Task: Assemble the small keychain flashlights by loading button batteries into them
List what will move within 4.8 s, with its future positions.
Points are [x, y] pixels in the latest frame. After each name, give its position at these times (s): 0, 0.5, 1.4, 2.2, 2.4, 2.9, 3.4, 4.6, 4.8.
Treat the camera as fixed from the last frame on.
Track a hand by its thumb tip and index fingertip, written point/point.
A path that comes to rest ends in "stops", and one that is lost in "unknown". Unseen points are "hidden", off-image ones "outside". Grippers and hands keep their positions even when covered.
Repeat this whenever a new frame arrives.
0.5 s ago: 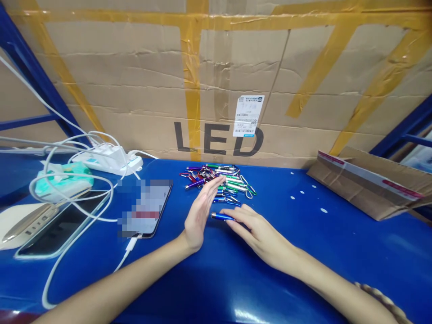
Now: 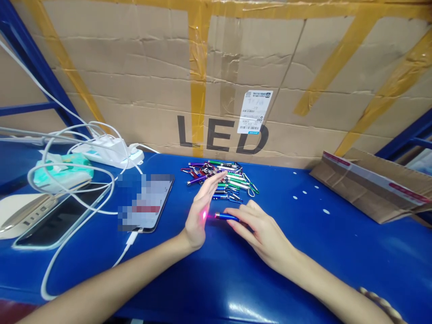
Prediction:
blue keychain flashlight: [227, 217] [230, 212] stops
right hand: [230, 221]/[221, 213] [232, 217]/[224, 208] [233, 218]/[223, 209] [235, 211]/[223, 206] [237, 209]/[223, 208] [237, 215]/[221, 206] stops

